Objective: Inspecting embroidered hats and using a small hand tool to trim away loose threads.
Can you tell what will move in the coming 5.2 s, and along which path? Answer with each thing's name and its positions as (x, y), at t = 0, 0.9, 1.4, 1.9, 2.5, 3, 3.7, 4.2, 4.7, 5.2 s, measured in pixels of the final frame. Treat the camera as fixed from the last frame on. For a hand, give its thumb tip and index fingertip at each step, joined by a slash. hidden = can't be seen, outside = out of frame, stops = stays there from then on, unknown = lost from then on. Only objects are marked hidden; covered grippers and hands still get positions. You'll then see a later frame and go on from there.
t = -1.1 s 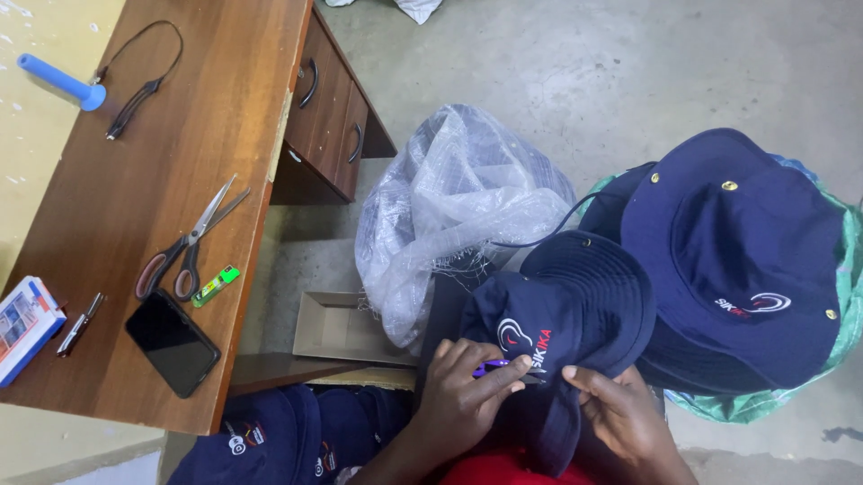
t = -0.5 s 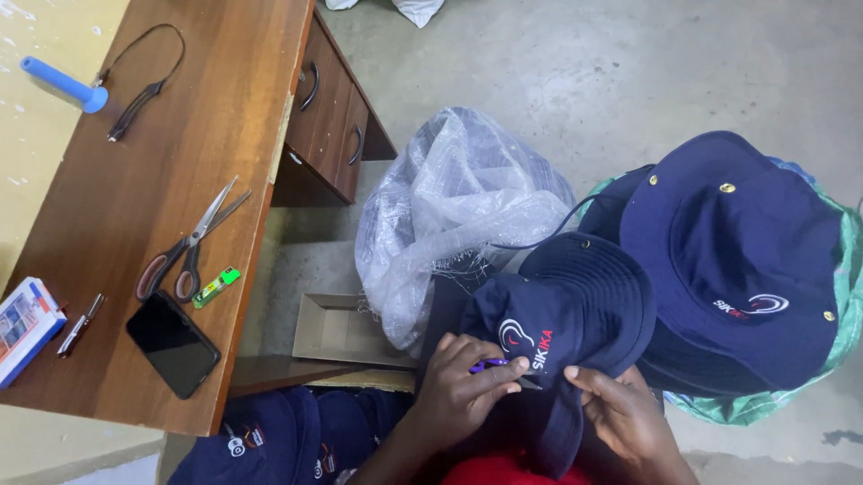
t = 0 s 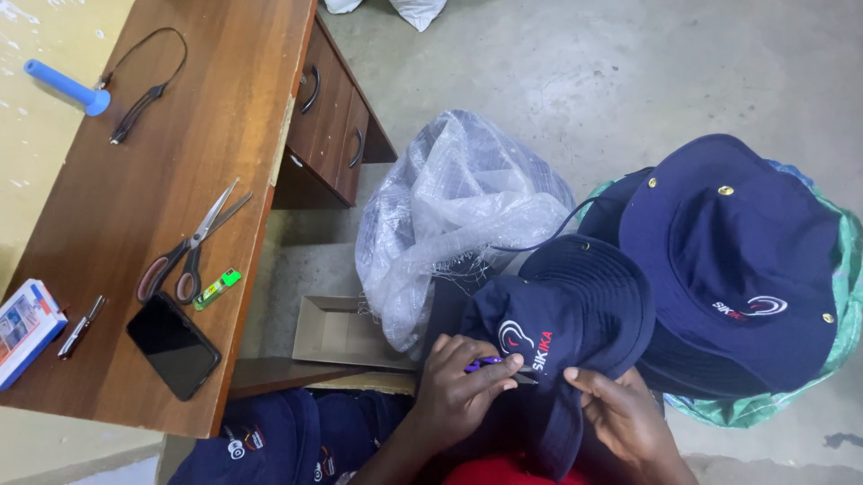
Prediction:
purple thread snips: (500, 369) (520, 400) (476, 357) (501, 368) (505, 367) (507, 370) (506, 367) (507, 369) stops
left hand: (516, 378)/(522, 361) (530, 371)/(534, 366) (508, 360)/(502, 364) (513, 380)/(521, 351) (515, 381)/(526, 350) (520, 384)/(528, 353) (520, 372)/(526, 355) (519, 373)/(528, 356) (522, 373)/(531, 358) (522, 383)/(529, 359)
right hand: (566, 373)/(568, 365) (559, 374)/(572, 373) (558, 376)/(580, 378) (573, 363)/(564, 333) (571, 364)/(561, 334) (570, 366)/(560, 334) (569, 369)/(558, 335) stops

